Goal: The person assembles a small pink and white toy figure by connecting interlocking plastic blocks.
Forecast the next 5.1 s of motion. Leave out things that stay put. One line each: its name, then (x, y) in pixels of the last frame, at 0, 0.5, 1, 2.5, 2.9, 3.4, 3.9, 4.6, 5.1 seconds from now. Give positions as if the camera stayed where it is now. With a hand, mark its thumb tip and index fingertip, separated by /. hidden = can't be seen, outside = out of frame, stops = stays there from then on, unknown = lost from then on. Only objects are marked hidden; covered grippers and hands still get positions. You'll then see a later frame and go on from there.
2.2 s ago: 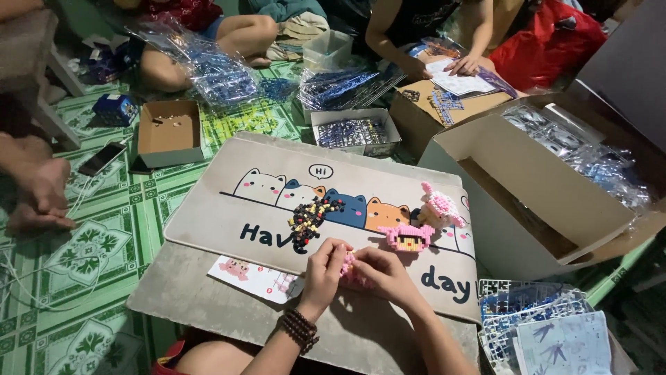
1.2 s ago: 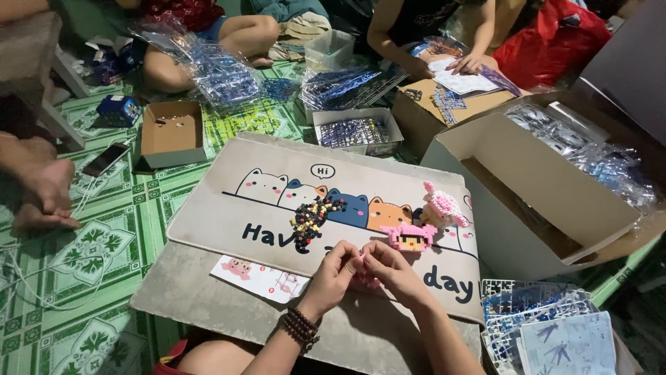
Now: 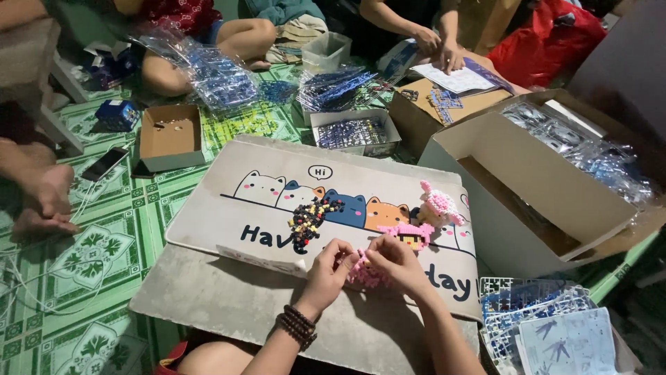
small pink block assembly: (359, 258) (354, 259) (347, 256) (348, 259) (345, 258) (354, 264) (355, 270) (355, 270) (350, 259)
left hand: (356, 257)/(353, 257) (352, 255)/(353, 247) (341, 246)/(346, 238) (343, 247)/(343, 244) (345, 249)/(344, 248) (352, 257)/(350, 256) (352, 260)/(350, 259) (351, 260)/(349, 258) (350, 256)/(351, 253)
right hand: (370, 255)/(370, 255) (368, 265)/(368, 259) (355, 265)/(351, 266) (356, 259)/(354, 257) (352, 258)/(349, 254) (361, 260)/(360, 260) (363, 261)/(364, 262) (362, 259)/(367, 260) (360, 257)/(358, 256)

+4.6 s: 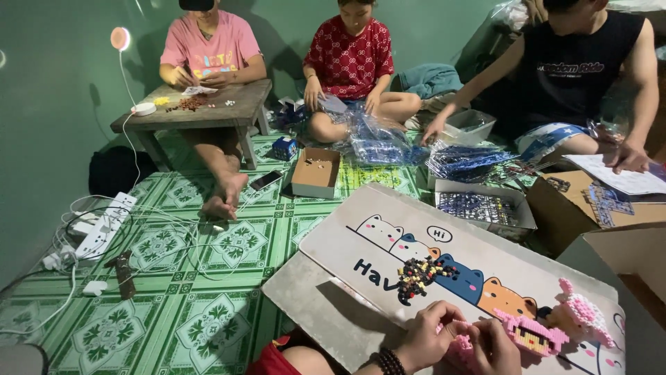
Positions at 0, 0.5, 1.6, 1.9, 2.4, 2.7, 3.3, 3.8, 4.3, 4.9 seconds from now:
small pink block assembly: (461, 340) (461, 324) (462, 319) (467, 328) (468, 316) (464, 311) (464, 317) (465, 314) (469, 323) (466, 318)
left hand: (462, 325)/(460, 322) (464, 320)/(464, 318) (462, 316)/(464, 316) (464, 319)/(464, 319) (465, 318)/(467, 314) (465, 311)/(465, 315) (466, 306)/(463, 318) (466, 309)/(461, 314) stops
right hand: (469, 331)/(474, 335) (471, 326)/(468, 325) (470, 322)/(467, 320) (475, 326)/(470, 327) (479, 320)/(473, 316) (476, 318)/(470, 314) (469, 316)/(464, 316) (471, 317)/(466, 315) (471, 325)/(473, 318) (473, 320)/(470, 313)

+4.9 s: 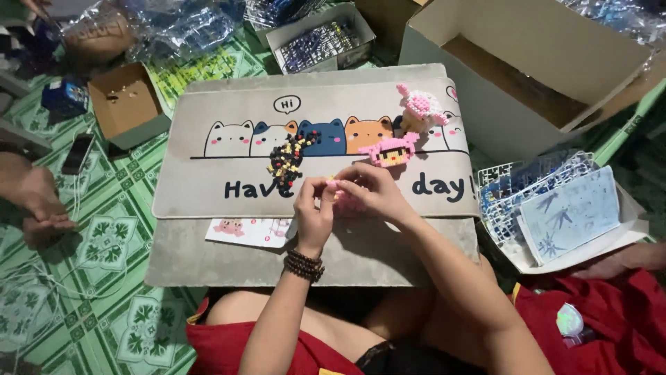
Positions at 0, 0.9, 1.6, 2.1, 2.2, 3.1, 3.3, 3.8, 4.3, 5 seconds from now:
left hand: (334, 183)/(332, 185) (328, 187)/(328, 188) (330, 189)/(329, 190) (341, 196)/(341, 195) (320, 187)/(320, 186) (328, 184)/(327, 183) (327, 183)/(326, 184) (327, 184)/(326, 185) (337, 188)/(336, 188) (328, 181)/(331, 180)

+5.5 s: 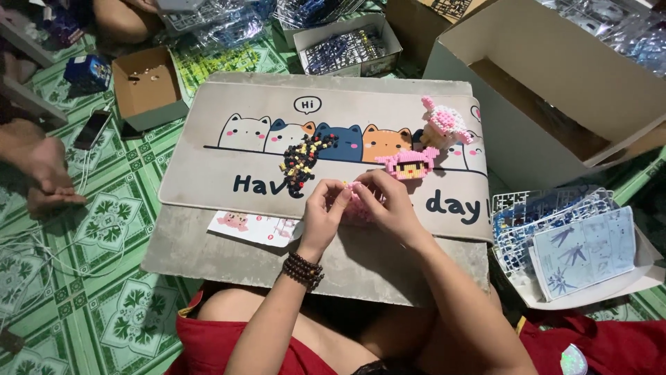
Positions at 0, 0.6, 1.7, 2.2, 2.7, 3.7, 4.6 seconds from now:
left hand: (351, 189)/(348, 190) (355, 193)/(352, 194) (348, 185)/(351, 193) (348, 186)/(348, 198) (351, 185)/(346, 197) (347, 190)/(347, 205) (349, 193)/(349, 203)
right hand: (356, 188)/(354, 184) (363, 181)/(364, 179) (358, 189)/(358, 185) (358, 192)/(355, 193) (358, 190)/(357, 191) (352, 199)/(351, 205) (360, 192)/(356, 202)

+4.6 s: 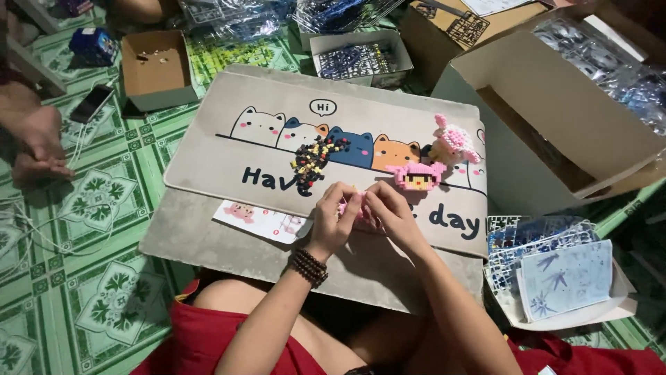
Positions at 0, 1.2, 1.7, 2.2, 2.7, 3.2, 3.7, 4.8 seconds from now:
left hand: (361, 194)/(359, 204) (361, 199)/(361, 199) (357, 198)/(361, 196) (355, 201)/(355, 202) (358, 208)/(363, 204) (367, 205)/(367, 202) (360, 189)/(363, 198) (358, 187)/(355, 199)
right hand: (369, 194)/(364, 204) (362, 196)/(360, 187) (366, 195)/(366, 185) (366, 201)/(360, 193) (382, 182)/(374, 175) (387, 181)/(377, 175) (365, 194)/(366, 189) (369, 200)/(365, 204)

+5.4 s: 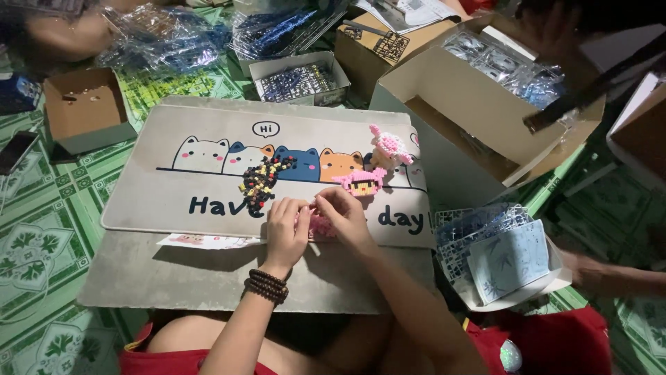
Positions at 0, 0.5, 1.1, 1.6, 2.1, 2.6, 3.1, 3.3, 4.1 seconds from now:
left hand: (308, 208)/(310, 214) (303, 206)/(304, 217) (304, 206)/(306, 216) (300, 204)/(306, 213) (298, 205)/(305, 216) (296, 205)/(302, 217) (294, 204)/(300, 218) (297, 202)/(301, 215) (306, 204)/(310, 217)
right hand: (321, 200)/(316, 199) (312, 209)/(308, 214) (309, 214)/(309, 221) (310, 213)/(307, 221) (311, 214)/(308, 222) (312, 215)/(307, 221) (310, 217)/(315, 218) (309, 220)/(308, 214) (312, 222)/(313, 224)

